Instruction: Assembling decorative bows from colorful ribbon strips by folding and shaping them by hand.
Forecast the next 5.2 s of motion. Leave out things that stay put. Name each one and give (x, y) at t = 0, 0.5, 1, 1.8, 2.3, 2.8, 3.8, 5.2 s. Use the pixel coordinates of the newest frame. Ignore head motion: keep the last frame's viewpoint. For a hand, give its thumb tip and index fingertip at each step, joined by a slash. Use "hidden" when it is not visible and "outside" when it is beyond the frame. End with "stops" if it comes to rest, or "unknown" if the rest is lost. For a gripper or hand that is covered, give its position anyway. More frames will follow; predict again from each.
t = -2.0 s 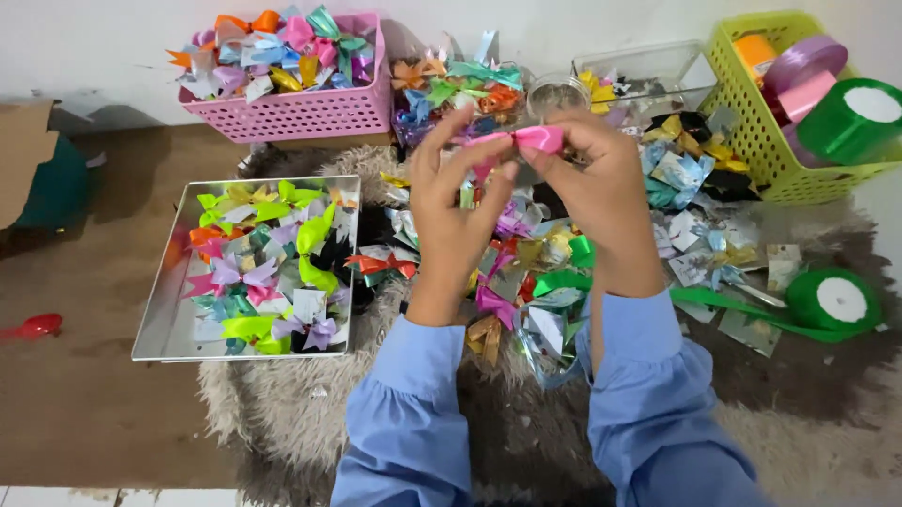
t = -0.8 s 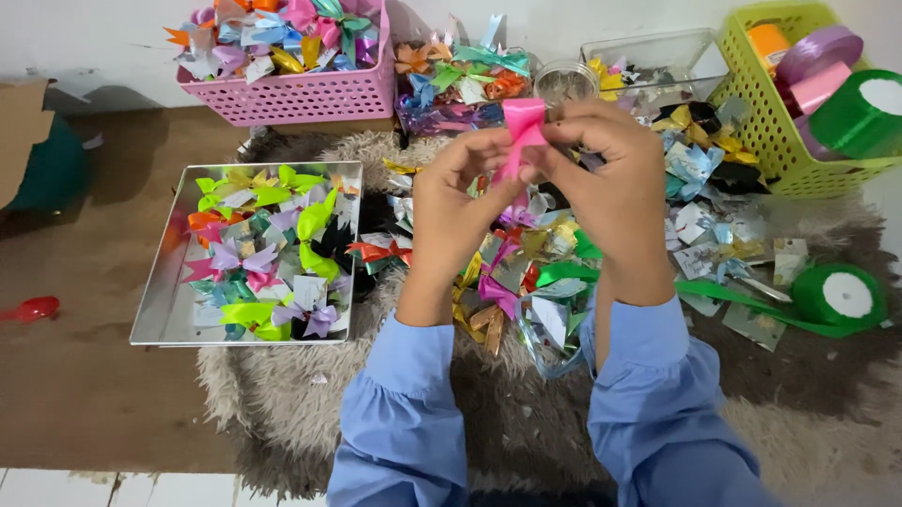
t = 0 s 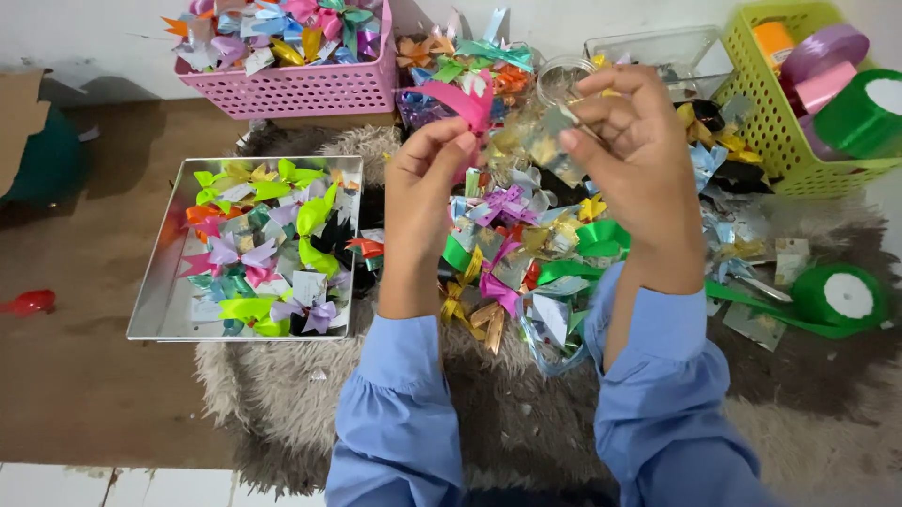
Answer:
pink ribbon bow: (469, 110) (482, 124) (500, 131) (509, 126) (513, 120) (515, 120) (500, 173) (492, 131)
small printed paper tag: (575, 123) (539, 162) (533, 164) (524, 170) (521, 169) (517, 165) (513, 209) (515, 172)
left hand: (464, 144)/(469, 127) (468, 148)/(480, 139) (482, 157)/(495, 145) (495, 158)/(501, 135) (499, 167)/(503, 141) (487, 147)/(497, 141) (505, 187)/(504, 171) (496, 171)/(476, 117)
right hand: (561, 141)/(586, 85) (543, 154)/(555, 113) (540, 159)/(547, 124) (531, 163)/(527, 147) (525, 166)/(526, 144) (516, 162)/(531, 145) (512, 176)/(517, 161) (535, 139)/(529, 114)

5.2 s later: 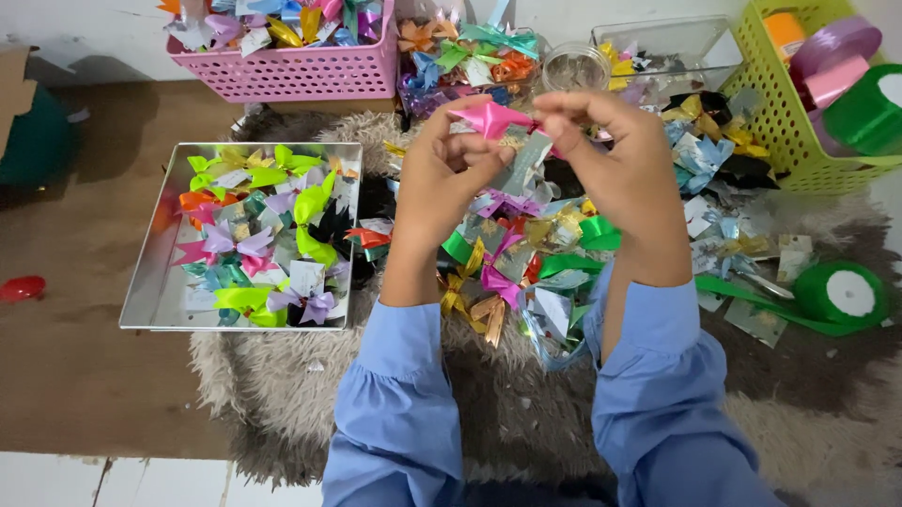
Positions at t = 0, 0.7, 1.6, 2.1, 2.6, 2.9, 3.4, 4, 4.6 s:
pink ribbon bow: (500, 120) (520, 104) (258, 188) stops
small printed paper tag: (524, 162) (537, 147) hidden hidden hidden hidden hidden hidden hidden
light blue bow with tag: hidden hidden hidden hidden (487, 173) (508, 156) (518, 126) (183, 153) (193, 237)
shiny purple bow: (510, 203) (510, 203) (510, 203) (510, 203) (510, 203) (510, 203) (510, 203) (510, 203) (489, 208)
left hand: (504, 161)/(486, 104) (519, 172)/(521, 164) (279, 202)/(276, 158) (456, 179)/(448, 153) (462, 177)/(476, 168) (478, 160)/(493, 166) (469, 153)/(469, 111) (225, 162)/(233, 147) (462, 157)/(461, 127)
right hand: (547, 129)/(541, 102) (558, 124)/(565, 117) (634, 69)/(622, 58) (609, 105)/(609, 87) (561, 160)/(555, 146) (541, 175)/(530, 129) (547, 146)/(555, 88) (553, 128)/(562, 84) (512, 201)/(505, 201)

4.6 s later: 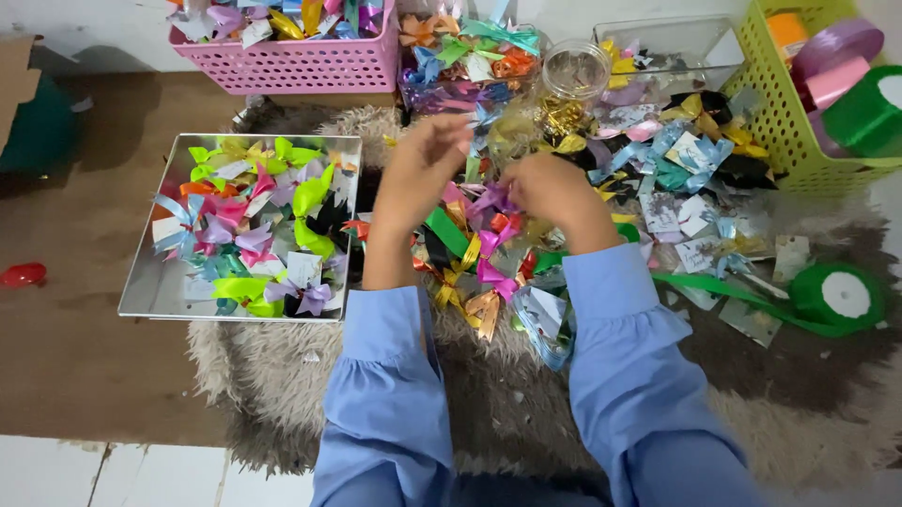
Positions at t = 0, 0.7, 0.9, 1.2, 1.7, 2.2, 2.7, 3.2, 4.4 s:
shiny purple bow: (493, 201) (542, 90) (509, 25) (428, 13) (441, 46) stops
red-orange bow with tag: (527, 263) (527, 263) (527, 263) (527, 263) (527, 263) (527, 263) (527, 263) (527, 263) (503, 189)
left hand: (467, 149)/(467, 119) (488, 183)/(489, 157) (484, 186)/(484, 164) (486, 185)/(489, 170) (478, 180)/(481, 165) (449, 172)/(456, 161) (480, 198)/(491, 191) (501, 218)/(507, 210) (497, 199)/(494, 197)
right hand: (516, 195)/(509, 194) (560, 94)/(552, 88) (531, 34)/(532, 18) (445, 9)/(441, 3) (456, 24)/(461, 14) (505, 226)/(505, 196) (497, 284)/(517, 195) (543, 238)/(545, 187) (555, 217)/(552, 195)

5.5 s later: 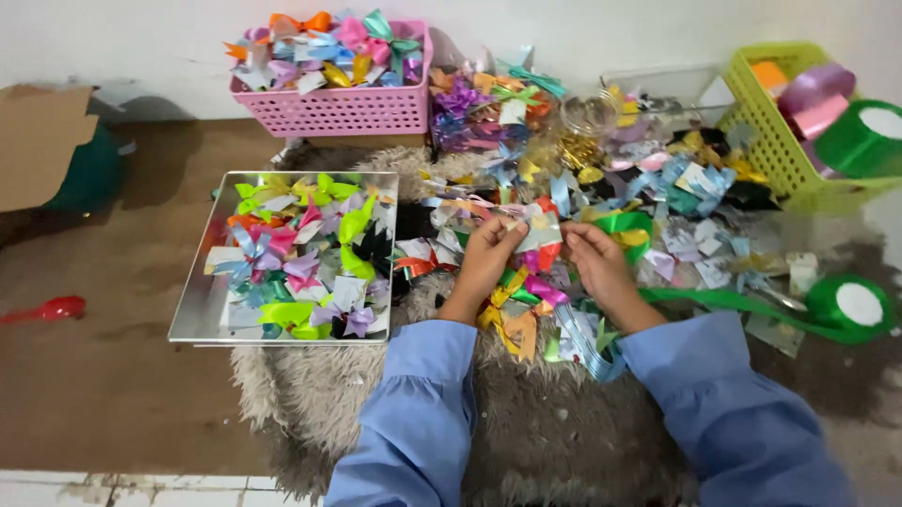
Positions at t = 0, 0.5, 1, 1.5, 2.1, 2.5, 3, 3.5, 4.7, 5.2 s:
red-orange bow with tag: (543, 231) (537, 232) (535, 233) (541, 240) (561, 213) (546, 219) (499, 142) (465, 82) stops
magenta bow with tag: (540, 284) (540, 284) (540, 284) (540, 284) (540, 284) (540, 284) (540, 284) (540, 284) (540, 284) (540, 260)
left hand: (524, 226)/(522, 234) (520, 229)/(519, 233) (518, 228)/(520, 234) (525, 233)/(523, 239) (516, 230)/(522, 234) (535, 243)/(530, 229) (501, 163)/(504, 176) (486, 108)/(464, 91) (527, 256)/(547, 238) (525, 235)/(543, 220)
right hand: (568, 236)/(563, 226) (560, 236)/(553, 227) (574, 232)/(576, 201) (559, 250)/(548, 231) (571, 217)/(571, 214) (570, 214)/(566, 193) (624, 241)/(612, 234) (637, 237)/(624, 234) (601, 265)/(589, 257) (559, 260)/(555, 236)

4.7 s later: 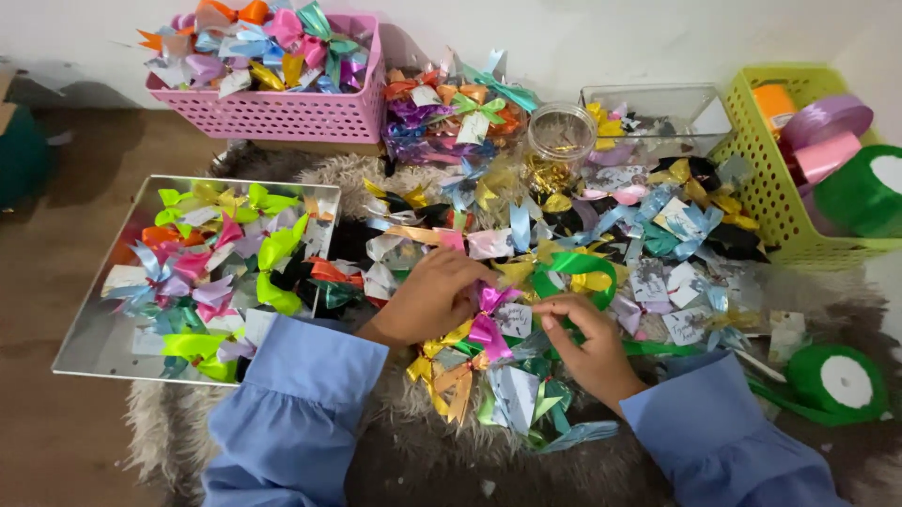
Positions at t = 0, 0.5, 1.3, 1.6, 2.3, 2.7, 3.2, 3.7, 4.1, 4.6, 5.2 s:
magenta bow with tag: (489, 320) (484, 304) (501, 260) (496, 268) (503, 258) (539, 236) (526, 173) (457, 89) stops
left hand: (468, 300)/(490, 281) (467, 275)/(486, 261) (490, 274)/(485, 251) (511, 294)/(496, 245) (508, 289)/(491, 248) (493, 274)/(485, 241) (507, 203)/(489, 203) (444, 111)/(415, 81) (511, 244)/(502, 230) (488, 271)/(484, 248) (502, 266)/(490, 263)
right hand: (546, 317)/(534, 307) (501, 308)/(500, 279) (559, 267)/(527, 250) (508, 282)/(511, 272) (521, 272)/(522, 274) (554, 255)/(551, 254) (570, 253)/(560, 241) (565, 260)/(555, 251) (583, 246)/(586, 233) (543, 262)/(539, 255) (551, 251)/(544, 237)

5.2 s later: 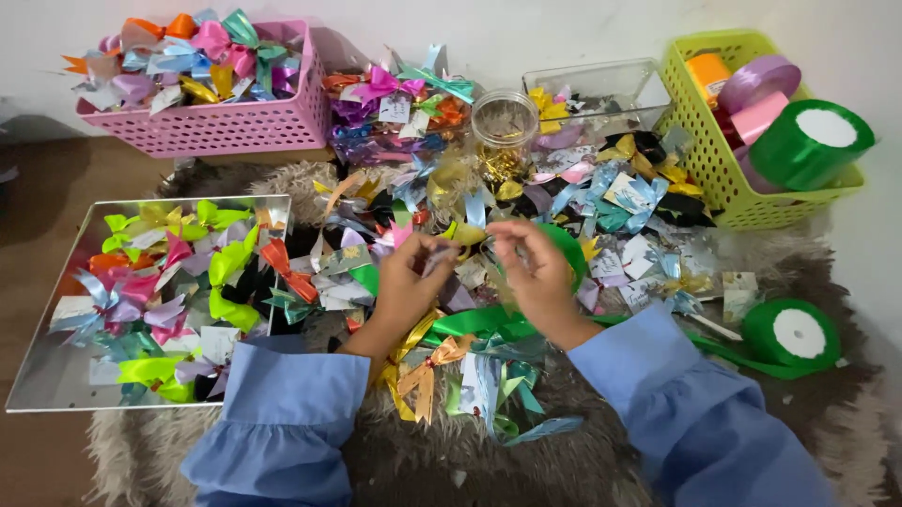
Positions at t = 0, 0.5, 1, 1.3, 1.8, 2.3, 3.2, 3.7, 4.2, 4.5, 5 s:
bunch of light blue and teal bows: (623, 199) (588, 200) (497, 253) (466, 261) (398, 99) (392, 104) (382, 113) stops
bunch of yellow and black bows: (662, 175) (662, 175) (662, 175) (662, 175) (662, 175) (662, 175) (499, 298) (493, 280) stops
left hand: (455, 261)/(442, 259) (476, 291)/(457, 263) (466, 270)/(466, 247) (472, 267)/(459, 239) (388, 98)/(379, 86) (421, 88)/(397, 61) (488, 303)/(487, 247) (490, 305)/(483, 263) stops
right hand: (494, 241)/(488, 228) (575, 216)/(594, 174) (487, 290)/(491, 201) (479, 294)/(460, 232) (516, 244)/(515, 205) (531, 221)/(522, 201) (499, 259)/(478, 237) (597, 206)/(619, 163) (540, 229)/(558, 198) (532, 241)/(539, 192) (578, 246)/(577, 242)

